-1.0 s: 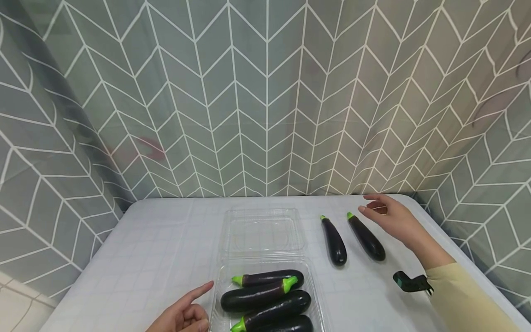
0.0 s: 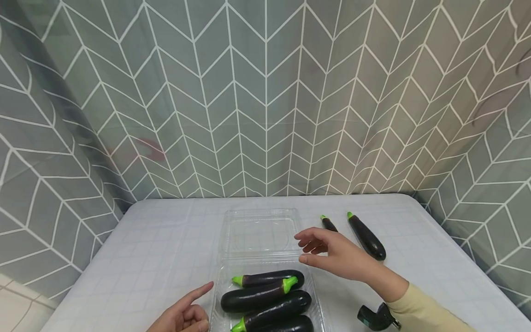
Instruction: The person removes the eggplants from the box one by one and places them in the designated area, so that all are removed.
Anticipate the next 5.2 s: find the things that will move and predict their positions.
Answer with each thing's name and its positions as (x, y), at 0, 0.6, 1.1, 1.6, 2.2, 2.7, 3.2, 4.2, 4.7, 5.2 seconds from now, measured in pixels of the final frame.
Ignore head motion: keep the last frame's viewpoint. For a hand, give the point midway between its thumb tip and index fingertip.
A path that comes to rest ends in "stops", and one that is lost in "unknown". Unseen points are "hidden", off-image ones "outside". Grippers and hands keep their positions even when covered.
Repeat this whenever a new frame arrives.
dark purple eggplant with green stem: (257, 297) (257, 297) (257, 297) (257, 297) (258, 297) (263, 291) (265, 284) (285, 272) (302, 266) (332, 257)
right hand: (297, 253) (276, 272) (270, 284) (273, 295) (273, 295) (275, 286) (276, 270) (287, 245) (303, 234) (332, 227)

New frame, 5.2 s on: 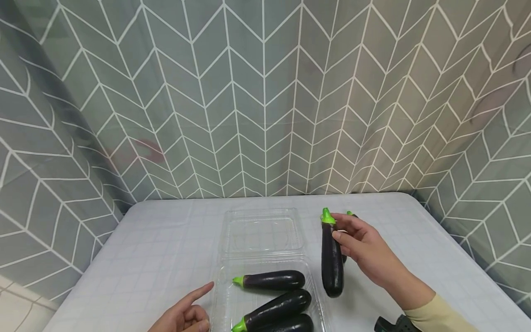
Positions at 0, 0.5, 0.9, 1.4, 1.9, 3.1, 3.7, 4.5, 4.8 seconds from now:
dark purple eggplant with green stem: (331, 255) (363, 247) (377, 241) (394, 235) (405, 232) (403, 235) (397, 233) (394, 233) (392, 233)
right hand: (331, 226) (361, 218) (377, 215) (392, 208) (403, 205) (397, 212) (388, 215) stops

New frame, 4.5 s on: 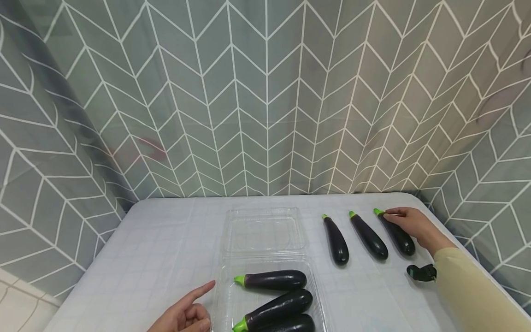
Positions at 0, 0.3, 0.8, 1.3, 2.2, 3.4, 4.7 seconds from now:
right hand: (388, 216) (390, 215) (392, 215) (392, 217) (395, 207) (335, 213) (276, 286)

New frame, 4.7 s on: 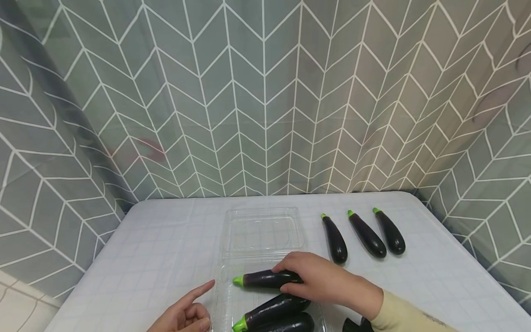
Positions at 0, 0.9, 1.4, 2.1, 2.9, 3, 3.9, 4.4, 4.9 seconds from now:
dark purple eggplant with green stem: (270, 279) (265, 285) (262, 278) (280, 256) (315, 252) (319, 254) (345, 277) (360, 289) (364, 297)
right hand: (275, 285) (264, 289) (260, 282) (274, 260) (310, 250) (315, 251) (342, 269) (357, 280) (362, 288)

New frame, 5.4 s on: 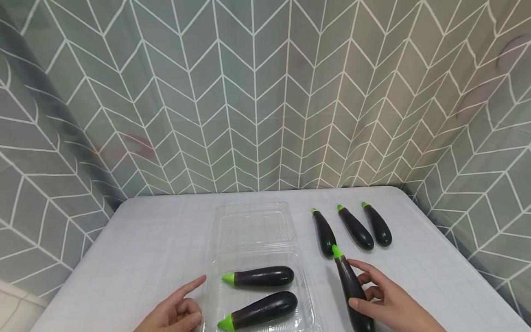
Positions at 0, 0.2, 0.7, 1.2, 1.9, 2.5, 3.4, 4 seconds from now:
dark purple eggplant with green stem: (353, 291) (353, 293) (354, 296) (352, 297) (351, 300) (354, 300) (336, 269) (336, 269)
right hand: (350, 281) (349, 283) (348, 290) (346, 294) (344, 294) (350, 293) (360, 291) (348, 264)

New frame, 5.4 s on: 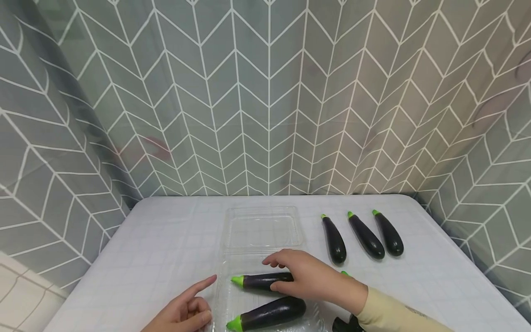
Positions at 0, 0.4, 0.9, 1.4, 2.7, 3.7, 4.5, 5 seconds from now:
dark purple eggplant with green stem: (268, 281) (268, 282) (267, 276) (280, 263) (344, 261) (382, 274) (401, 290) (405, 299)
right hand: (265, 279) (266, 290) (263, 284) (276, 267) (344, 262) (384, 272) (404, 287) (411, 296)

